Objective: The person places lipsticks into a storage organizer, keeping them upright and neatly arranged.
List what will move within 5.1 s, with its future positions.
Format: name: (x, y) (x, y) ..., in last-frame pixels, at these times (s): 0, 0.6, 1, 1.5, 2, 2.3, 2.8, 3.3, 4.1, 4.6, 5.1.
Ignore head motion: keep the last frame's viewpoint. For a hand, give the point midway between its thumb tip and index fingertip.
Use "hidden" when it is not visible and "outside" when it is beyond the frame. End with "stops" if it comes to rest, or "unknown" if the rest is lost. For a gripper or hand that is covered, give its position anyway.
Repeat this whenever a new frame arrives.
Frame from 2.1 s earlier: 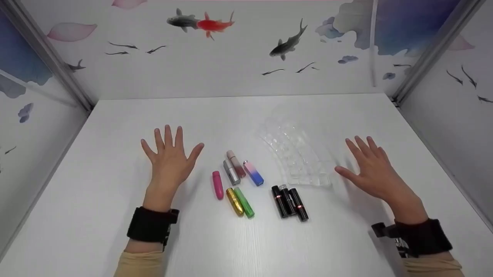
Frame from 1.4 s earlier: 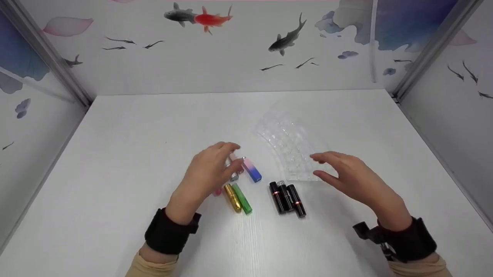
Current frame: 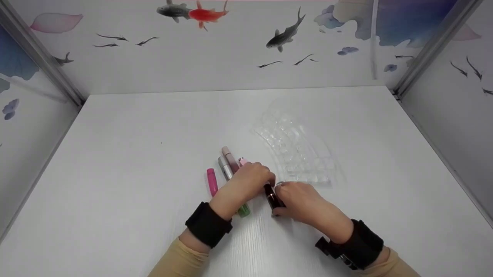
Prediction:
black lipstick with gold band: (271, 196) (269, 194) (274, 172) (281, 158) (297, 148) (302, 148) (307, 158) stops
left hand: (272, 185) (269, 186) (277, 170) (287, 156) (294, 154) (298, 159) (303, 167) (305, 170) (305, 176) stops
right hand: (283, 208) (277, 203) (278, 180) (282, 160) (300, 148) (305, 146) (310, 154) (311, 156) stops

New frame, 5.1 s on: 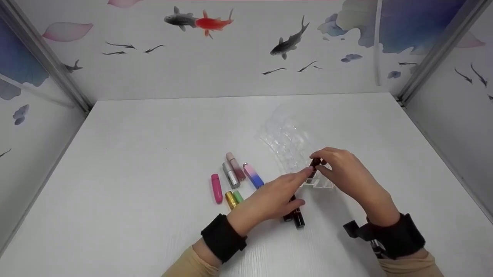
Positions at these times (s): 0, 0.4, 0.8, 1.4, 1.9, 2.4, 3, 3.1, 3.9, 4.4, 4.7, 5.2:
black lipstick with silver top: (287, 216) (287, 216) (287, 216) (287, 216) (283, 210) (284, 212) (286, 195) (287, 191) (304, 164) (310, 160) stops
black lipstick with copper band: (297, 214) (297, 214) (297, 214) (297, 214) (297, 214) (301, 223) (320, 221) (319, 212) stops
left hand: (311, 185) (307, 183) (302, 185) (285, 190) (284, 192) (280, 196) (290, 181) (291, 177) (298, 161) (303, 164) (304, 167) (304, 173)
right hand: (317, 165) (318, 163) (318, 163) (312, 172) (298, 205) (293, 212) (292, 192) (292, 188) (304, 153) (312, 147) stops

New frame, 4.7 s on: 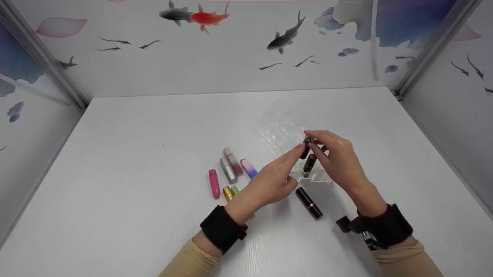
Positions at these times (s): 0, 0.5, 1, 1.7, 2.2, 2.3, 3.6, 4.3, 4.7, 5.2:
left hand: (301, 161) (302, 167) (302, 170) (307, 168) (308, 169) (308, 169) (306, 169) (302, 162) (303, 174) (306, 185)
right hand: (310, 141) (310, 144) (309, 146) (310, 148) (310, 150) (309, 150) (309, 150) (315, 148) (317, 168) (321, 195)

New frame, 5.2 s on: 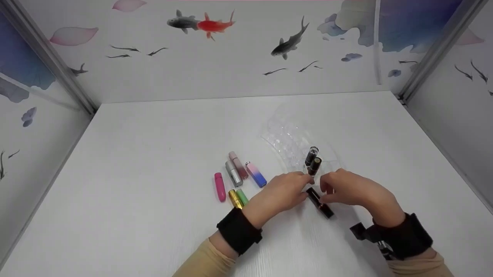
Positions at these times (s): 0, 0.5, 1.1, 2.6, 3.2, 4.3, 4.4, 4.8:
black lipstick with copper band: (320, 202) (321, 201) (315, 200) (304, 155) (310, 142) stops
left hand: (311, 189) (308, 197) (301, 194) (308, 147) (309, 146) (305, 149) stops
right hand: (326, 199) (326, 204) (321, 202) (309, 152) (317, 138) stops

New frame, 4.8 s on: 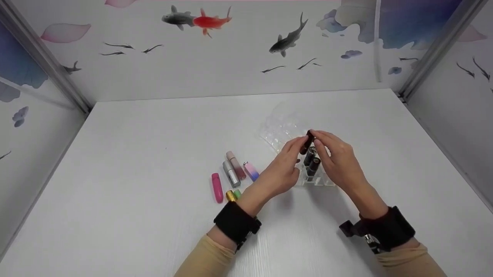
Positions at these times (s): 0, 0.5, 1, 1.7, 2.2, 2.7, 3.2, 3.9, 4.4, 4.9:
left hand: (303, 152) (303, 155) (302, 158) (303, 160) (304, 161) (304, 161) (305, 162) (302, 161) (281, 158) (258, 160)
right hand: (316, 137) (313, 141) (311, 143) (310, 145) (310, 147) (310, 148) (310, 150) (310, 148) (296, 157) (270, 174)

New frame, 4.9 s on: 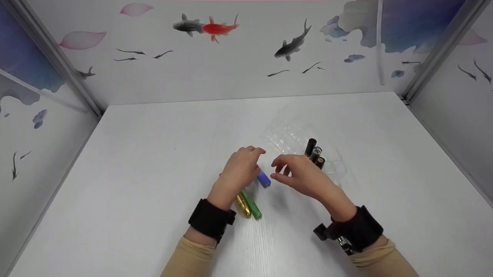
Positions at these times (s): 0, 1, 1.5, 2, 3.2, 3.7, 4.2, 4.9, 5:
pink and blue gradient lipstick: (262, 178) (264, 176) (265, 174) (269, 172) (295, 135) (299, 135) (305, 131) stops
left hand: (265, 160) (262, 170) (267, 171) (272, 167) (294, 138) (297, 142) (305, 141) (307, 145) (307, 146)
right hand: (276, 173) (269, 184) (271, 180) (272, 177) (298, 129) (304, 126) (312, 125) stops

